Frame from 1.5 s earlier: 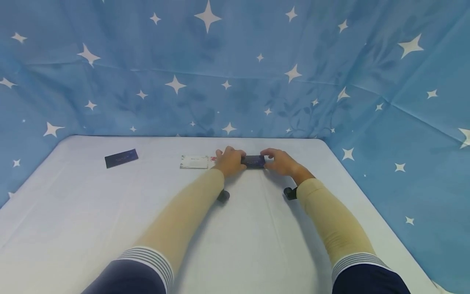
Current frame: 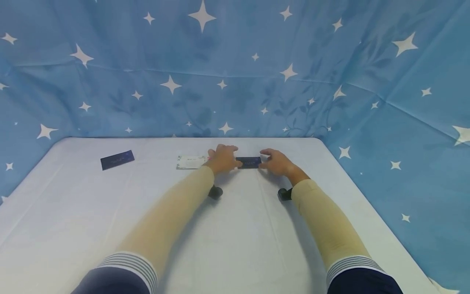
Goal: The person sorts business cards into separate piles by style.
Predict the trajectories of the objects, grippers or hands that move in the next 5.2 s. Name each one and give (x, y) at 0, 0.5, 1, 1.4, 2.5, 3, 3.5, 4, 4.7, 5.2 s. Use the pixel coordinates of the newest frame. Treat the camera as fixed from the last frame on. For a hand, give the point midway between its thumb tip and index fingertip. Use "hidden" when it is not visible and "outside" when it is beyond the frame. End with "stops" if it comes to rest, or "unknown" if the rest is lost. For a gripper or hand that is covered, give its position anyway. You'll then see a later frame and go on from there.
dark navy business card: (117, 160) (117, 160) (117, 160) (117, 158) (170, 185) (190, 187) (189, 186) (191, 187) (226, 170) (246, 161)
left hand: (243, 157) (189, 149) (136, 158) (131, 163) (179, 197) (197, 197) (184, 187) (184, 187) (221, 168) (241, 160)
right hand: (263, 159) (235, 167) (208, 171) (202, 174) (199, 185) (204, 185) (204, 185) (206, 185) (242, 168) (260, 159)

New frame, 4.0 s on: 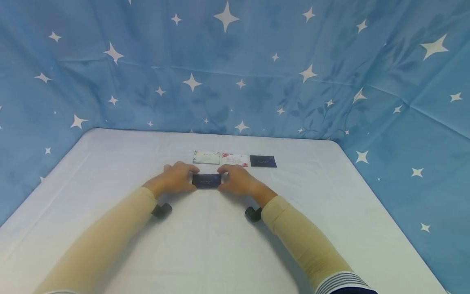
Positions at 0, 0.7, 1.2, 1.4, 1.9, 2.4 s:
dark navy business card: (207, 181) (242, 167) (261, 160) (263, 160) (265, 160) hidden
left hand: (201, 181) (236, 165) (255, 159) (258, 159) (259, 159) unknown
right hand: (221, 180) (257, 166) (275, 159) (277, 160) (278, 161) unknown

